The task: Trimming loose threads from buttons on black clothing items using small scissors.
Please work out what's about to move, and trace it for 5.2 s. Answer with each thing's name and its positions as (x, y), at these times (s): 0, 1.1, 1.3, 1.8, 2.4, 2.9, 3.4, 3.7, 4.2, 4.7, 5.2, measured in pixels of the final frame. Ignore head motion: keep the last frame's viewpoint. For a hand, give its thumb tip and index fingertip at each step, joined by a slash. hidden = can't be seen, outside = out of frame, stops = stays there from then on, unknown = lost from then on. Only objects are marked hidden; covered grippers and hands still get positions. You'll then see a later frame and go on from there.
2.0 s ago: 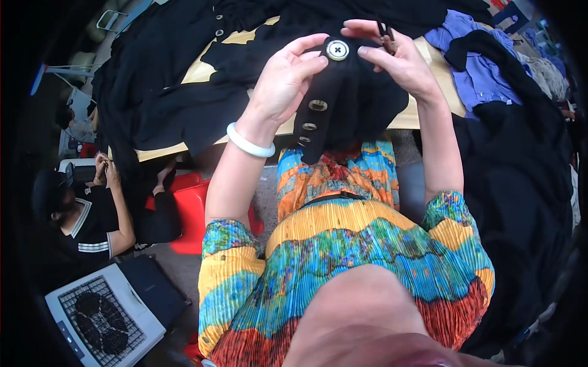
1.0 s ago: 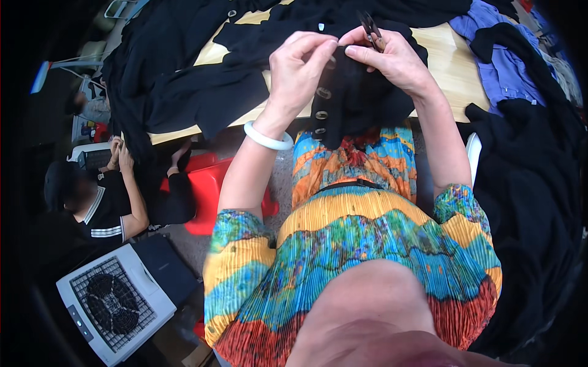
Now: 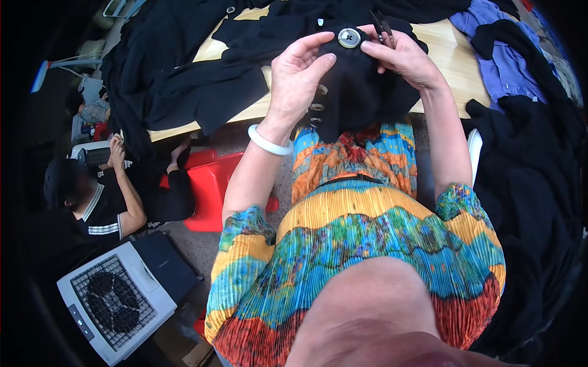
small thread snips: (384, 31) (377, 37) (377, 33) (375, 39) (374, 40) (373, 59) (355, 75) (353, 60) (365, 29) (425, 43) (407, 29)
black buttoned garment: (356, 88) (352, 89) (354, 88) (362, 88) (359, 90) (352, 90) (355, 104) (352, 96) (358, 80) (376, 76) (362, 81)
left hand: (335, 58)/(332, 37) (317, 51)/(317, 43) (338, 69)/(331, 41) (342, 68)/(335, 45) (325, 53)/(327, 52) (317, 51)/(319, 49) (327, 62)/(330, 61) (300, 53)/(305, 51) (284, 45)/(291, 43) (332, 81)/(341, 50) (322, 61)/(321, 38)
right hand: (363, 41)/(353, 36) (358, 44)/(350, 42) (361, 42)/(355, 40) (359, 48)/(350, 44) (358, 49)/(346, 46) (382, 57)/(357, 66) (360, 65)/(342, 83) (367, 60)/(349, 74) (355, 49)/(344, 32) (409, 15)/(405, 5) (385, 34)/(385, 21)

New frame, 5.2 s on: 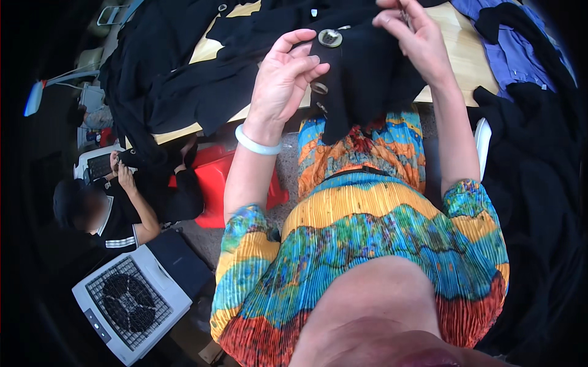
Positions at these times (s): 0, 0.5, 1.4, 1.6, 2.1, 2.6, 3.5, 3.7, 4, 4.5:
small thread snips: (405, 17) (353, 54) (349, 48) (348, 51) (341, 90) (339, 99) (377, 29) (377, 22) (377, 12) outside
black buttoned garment: (360, 75) (353, 91) (355, 96) (354, 94) (350, 108) (348, 116) (358, 79) (372, 63) (392, 38) (383, 63)
left hand: (315, 57)/(312, 33) (315, 54)/(315, 44) (333, 79)/(334, 76) (327, 76)/(328, 78) (318, 81)/(318, 83) (326, 84)/(326, 88) (296, 43)/(313, 49) (340, 56)/(340, 43) (361, 2)/outside (347, 20)/(352, 16)
right hand: (382, 23)/(381, 9) (339, 61)/(345, 45) (337, 66)/(335, 53) (334, 62)/(335, 50) (343, 90)/(349, 93) (343, 98)/(346, 107) (359, 38)/(356, 18) outside unknown

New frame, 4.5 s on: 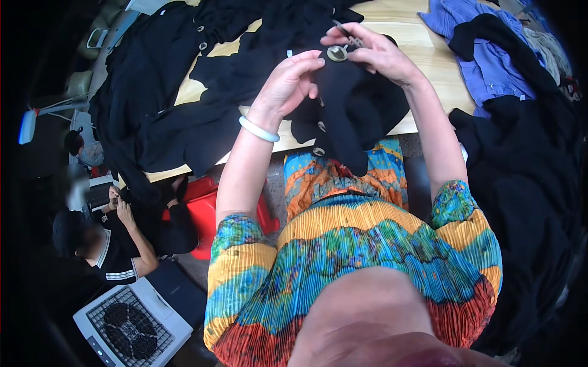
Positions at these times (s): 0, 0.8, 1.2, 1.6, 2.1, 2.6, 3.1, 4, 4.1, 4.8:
small thread snips: (348, 36) (340, 48) (341, 50) (331, 73) (335, 73) (356, 54) (387, 24) (349, 52) (350, 52) (336, 62)
black buttoned garment: (356, 101) (344, 108) (343, 111) (341, 113) (343, 114) (346, 112) (354, 96) (346, 110) (346, 110) (340, 115)
left hand: (320, 61)/(325, 56) (320, 66)/(312, 61) (310, 68)/(309, 70) (310, 63)/(314, 66) (321, 69)/(325, 72) (312, 57)/(317, 61) (320, 63)/(319, 47) (315, 79)/(313, 58) (314, 79)/(312, 59) (316, 84)/(307, 70)
right hand: (352, 53)/(333, 34) (327, 62)/(327, 50) (328, 67)/(329, 53) (340, 76)/(337, 82) (341, 72)/(342, 81) (341, 70)/(343, 50) (356, 9)/outside (339, 68)/(337, 42) (339, 69)/(336, 42) (324, 71)/(329, 51)

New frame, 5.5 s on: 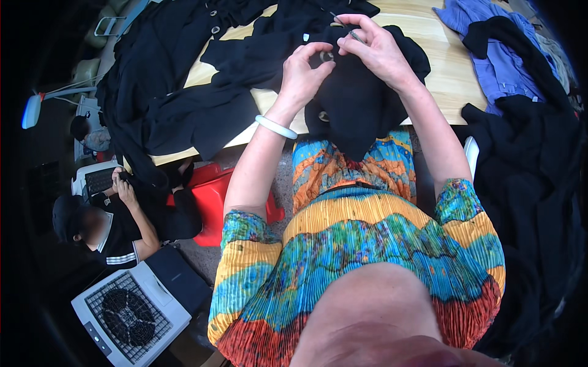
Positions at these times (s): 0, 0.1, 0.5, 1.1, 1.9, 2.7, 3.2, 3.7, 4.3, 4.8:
small thread snips: (350, 32) (359, 33) (355, 49) (353, 48) (341, 53) (354, 33) (350, 49) (367, 34) (354, 47) (352, 58)
left hand: (332, 63)/(330, 48) (331, 63)/(329, 49) (328, 63)/(329, 43) (325, 63)/(333, 45) (313, 40)/(315, 40) (316, 58)/(315, 52) (319, 54)/(318, 42) (316, 54)/(316, 43) (319, 54)/(317, 46) (310, 47)/(317, 44)
right hand: (343, 40)/(337, 20) (350, 42)/(347, 23) (342, 62)/(345, 38) (341, 61)/(345, 45) (343, 63)/(346, 47) (355, 41)/(358, 35) (333, 59)/(346, 29) (350, 44)/(355, 26) (343, 57)/(348, 40) (333, 64)/(343, 39)

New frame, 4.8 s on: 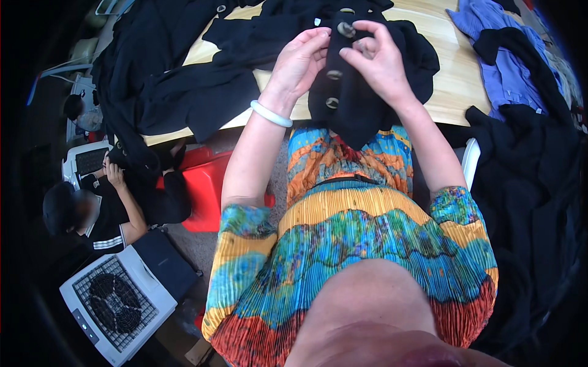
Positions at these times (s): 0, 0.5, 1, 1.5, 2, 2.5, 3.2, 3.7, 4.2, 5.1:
small thread snips: (364, 48) (393, 14) (347, 38) (343, 35) (341, 37) (339, 36) (350, 29) (336, 43) (339, 38) (351, 29)
black buttoned garment: (356, 94) (357, 71) (355, 87) (351, 85) (352, 85) (350, 86) (350, 83) (349, 88) (348, 87) (349, 83)
left hand: (322, 32)/(329, 30) (312, 45)/(316, 17) (304, 54)/(314, 32) (318, 46)/(314, 37) (319, 41)/(319, 34) (302, 31)/(308, 33) (311, 30)/(314, 30) (313, 30)/(315, 32) (307, 23)/(310, 25) (312, 40)/(313, 41)
right hand: (344, 52)/(356, 28) (371, 18)/(385, 0) (337, 53)/(328, 10) (332, 52)/(331, 16) (331, 53)/(328, 20) (327, 51)/(326, 19) (338, 39)/(350, 12) (333, 52)/(342, 40) (330, 54)/(328, 28) (336, 39)/(342, 22)

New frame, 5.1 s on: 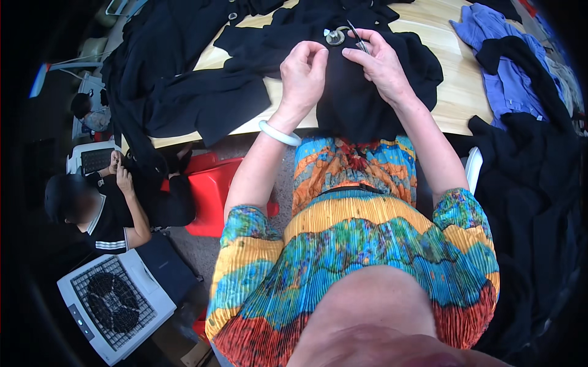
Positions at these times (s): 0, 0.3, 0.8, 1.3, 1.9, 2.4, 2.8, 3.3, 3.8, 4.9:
small thread snips: (359, 39) (358, 38) (358, 40) (352, 54) (352, 55) (371, 38) (397, 52) (408, 36) (385, 46) (377, 57)
black buttoned garment: (356, 92) (356, 92) (356, 94) (356, 97) (357, 100) (355, 92) (357, 84) (363, 86) (363, 104) (358, 110)
left hand: (322, 49)/(323, 51) (334, 58)/(329, 56) (324, 52)/(322, 53) (314, 40)/(316, 40) (337, 53)/(337, 50) (318, 21)/(323, 22) (332, 50)/(332, 32) (324, 48)/(328, 30) (340, 58)/(337, 40) (337, 67)/(338, 58)
right hand: (346, 49)/(351, 33) (349, 50)/(350, 36) (351, 53)/(349, 41) (361, 60)/(351, 62) (362, 54)/(349, 62) (353, 49)/(362, 31) (379, 36)/(384, 40) (388, 41)/(393, 28) (362, 58)/(371, 27) (352, 67)/(366, 40)

